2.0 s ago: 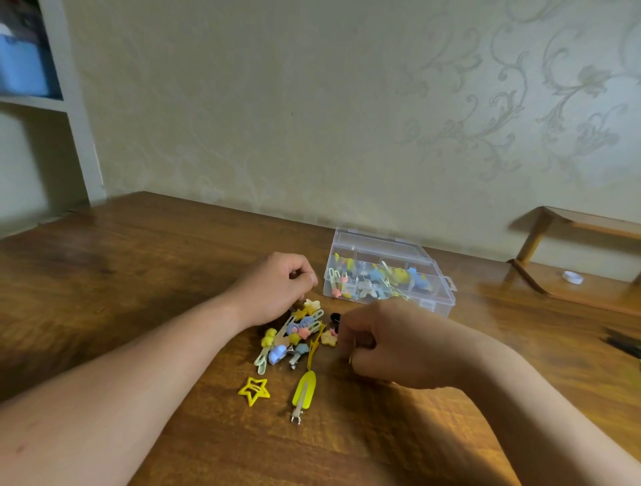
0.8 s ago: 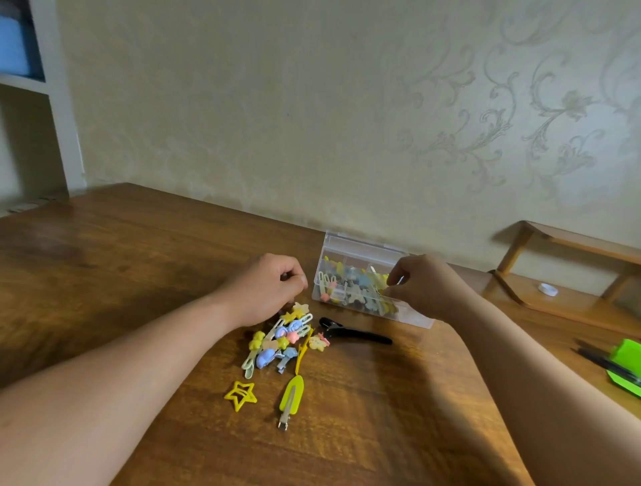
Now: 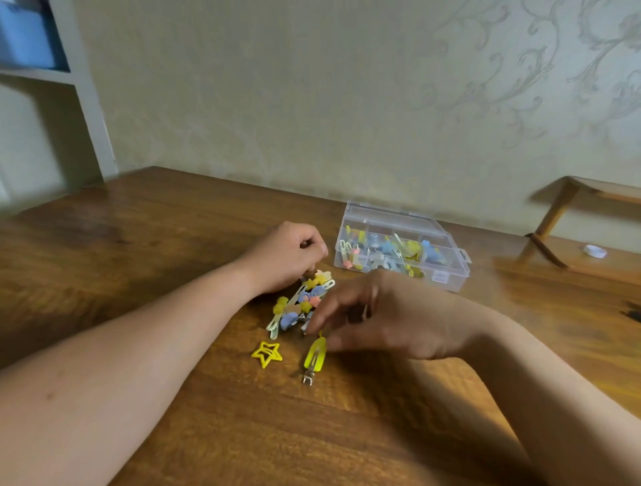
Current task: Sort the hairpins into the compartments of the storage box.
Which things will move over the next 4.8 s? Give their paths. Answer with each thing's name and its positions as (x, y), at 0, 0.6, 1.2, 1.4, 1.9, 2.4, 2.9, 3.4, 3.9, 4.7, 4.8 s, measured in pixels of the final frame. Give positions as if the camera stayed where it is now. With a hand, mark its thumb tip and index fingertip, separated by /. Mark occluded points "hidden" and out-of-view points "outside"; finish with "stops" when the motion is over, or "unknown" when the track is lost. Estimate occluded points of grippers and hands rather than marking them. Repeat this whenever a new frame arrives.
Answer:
yellow oval hair clip: (316, 357) (352, 282) (411, 248) (411, 249) hidden hidden hidden hidden hidden hidden hidden
yellow open star snap clip: (266, 354) (266, 354) (266, 354) (266, 354) (266, 354) (266, 354) (277, 353) (311, 299) (392, 234) hidden hidden
right hand: (328, 343)/(313, 330) (354, 272)/(356, 277) (400, 241)/(413, 243) (409, 230)/(418, 239) (349, 273)/(347, 276) (270, 353)/(255, 331) (276, 360)/(272, 343) (326, 302)/(318, 293) (399, 229)/(392, 229) (363, 288)/(355, 290) (361, 296)/(349, 298)

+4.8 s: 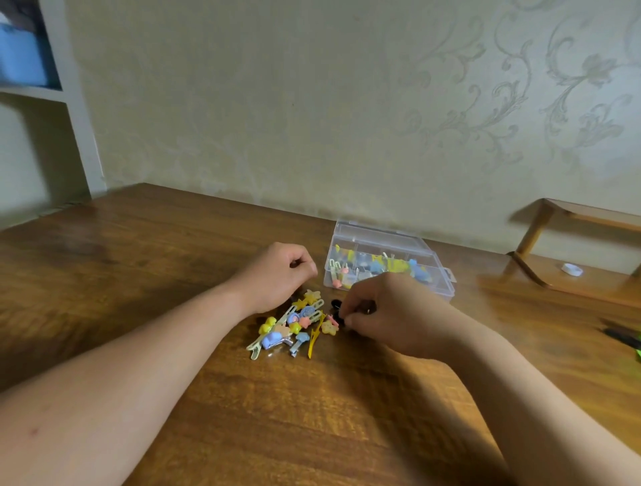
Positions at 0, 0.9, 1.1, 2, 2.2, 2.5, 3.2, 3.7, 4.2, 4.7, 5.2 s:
pink star hair clip: (333, 324) (341, 310) (356, 302) (419, 269) stops
cream star hair clip: (329, 328) (329, 328) (329, 328) (329, 328) (329, 329) (328, 331) (425, 275) hidden hidden hidden hidden
yellow bar hair clip: (311, 348) (311, 348) (311, 348) (311, 348) (311, 348) (311, 348) (311, 348) (311, 348) (311, 348) (319, 359) (358, 296)
right hand: (350, 317)/(339, 318) (344, 317)/(331, 312) (394, 247)/(386, 244) (345, 307)/(342, 307) (329, 324)/(330, 316) (326, 329)/(328, 323) (426, 266)/(427, 267) (407, 255)/(400, 259) (342, 284)/(337, 286) (305, 352)/(309, 343) (348, 283)/(350, 278)

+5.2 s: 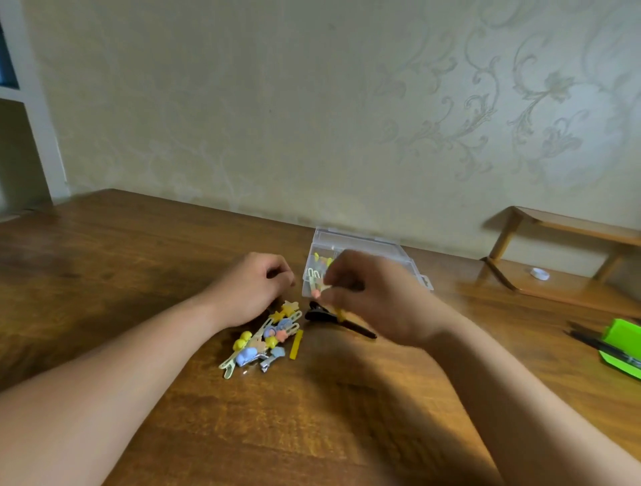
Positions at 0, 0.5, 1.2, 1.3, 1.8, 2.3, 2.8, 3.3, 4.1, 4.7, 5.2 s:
yellow bar hair clip: (335, 309) (414, 299) hidden hidden hidden (415, 311) stops
short yellow bar hair clip: (295, 344) (295, 344) (295, 344) (295, 346) (359, 277) (412, 291) hidden hidden hidden hidden hidden
green clip with pink and yellow flowers: (281, 336) (281, 336) (281, 336) (281, 336) (281, 336) (281, 336) (281, 336) (281, 336) (288, 339) (406, 254) (402, 296)
right hand: (326, 294)/(328, 289) (403, 289)/(409, 289) (307, 314)/(311, 315) (296, 329)/(303, 325) (365, 268)/(372, 272) (409, 286)/(414, 288) (389, 264)/(393, 271) (296, 320)/(296, 313) (290, 338)/(292, 335) (405, 264)/(407, 274) (392, 286)/(418, 292)

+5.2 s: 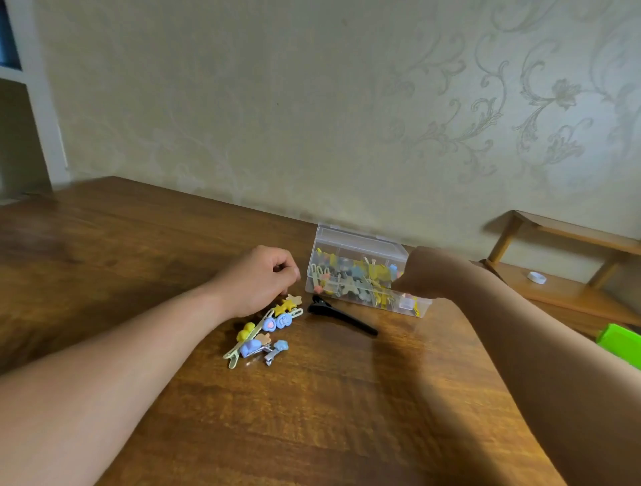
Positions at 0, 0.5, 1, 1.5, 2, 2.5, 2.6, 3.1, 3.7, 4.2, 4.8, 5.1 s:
green clip with blue flowers: (283, 321) (283, 321) (284, 323) (294, 328) (406, 261) (414, 294) hidden hidden hidden hidden hidden hidden
yellow double star hair clip: (283, 308) (283, 308) (283, 308) (283, 308) (283, 308) (283, 308) (283, 308) (283, 308) (286, 321) (298, 299) (389, 274) (384, 287)
right hand: (393, 284)/(419, 290) (373, 249)/(372, 261) (290, 321)/(279, 306) (294, 327)/(294, 321) (404, 262)/(413, 271) (410, 285)/(426, 286) (412, 280)/(424, 285) (314, 287)/(301, 282) (296, 318)/(296, 310) (307, 303)/(303, 290) (403, 279)/(406, 285) (387, 281)/(402, 291)

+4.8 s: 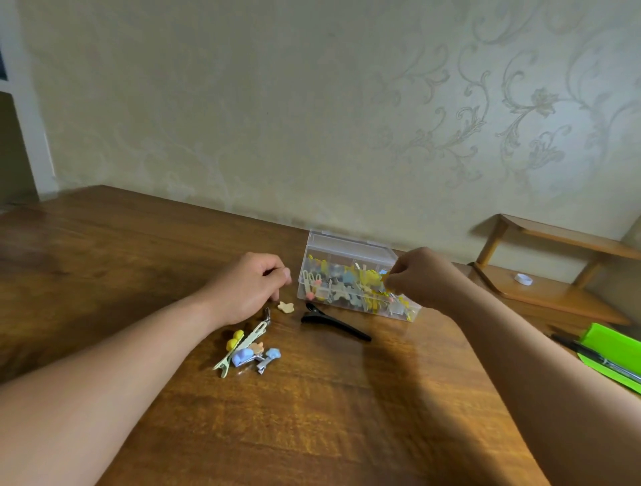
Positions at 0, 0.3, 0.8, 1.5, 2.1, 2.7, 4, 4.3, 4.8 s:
yellow double star hair clip: (380, 280) (375, 292) hidden hidden hidden hidden hidden hidden hidden
cream star hair clip: (285, 308) (285, 308) (285, 308) (283, 307) (288, 319) (385, 282) hidden hidden hidden
small dark metal clip: (267, 315) (267, 315) (267, 315) (267, 315) (267, 315) (267, 315) hidden hidden (285, 323)
left hand: (289, 267)/(294, 284) (289, 268)/(294, 285) (288, 270)/(294, 285) (271, 242)/(284, 268) (274, 246)/(287, 270) stops
right hand: (393, 283)/(396, 290) (378, 286)/(392, 296) (374, 266)/(374, 279) (291, 300)/(274, 293) (290, 315)/(285, 307) (390, 280)/(385, 282) (271, 319)/(263, 316) (278, 313)/(270, 310) (289, 317)/(284, 309)

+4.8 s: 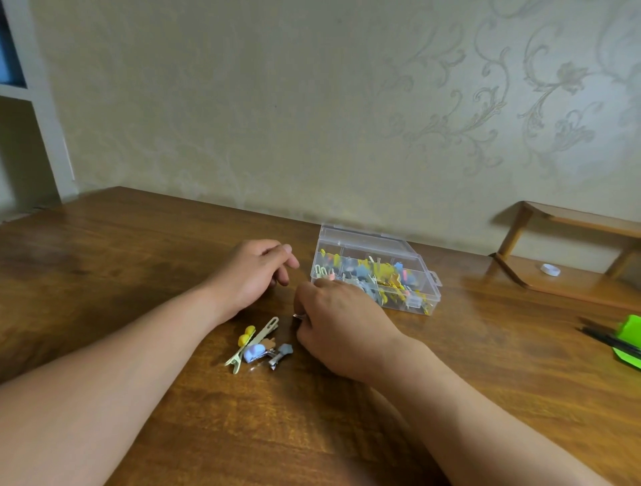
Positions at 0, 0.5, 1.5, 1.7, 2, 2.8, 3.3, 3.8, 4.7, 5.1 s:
long pale green hair clip: (262, 334) (262, 334) (262, 334) (262, 334) (259, 334) (423, 275) (417, 294) hidden hidden hidden
small blue star metal clip: (282, 354) (282, 354) (282, 354) (282, 354) (282, 354) (282, 354) (282, 354) (282, 354) (366, 250) (371, 280)
right hand: (300, 312)/(296, 304) (310, 290)/(299, 290) (386, 258)/(385, 266) (342, 271)/(338, 276) (269, 326)/(253, 314) (417, 271)/(423, 279) (417, 278)/(428, 294) (306, 315)/(302, 316) (368, 249)/(367, 258) (374, 279)/(393, 288)

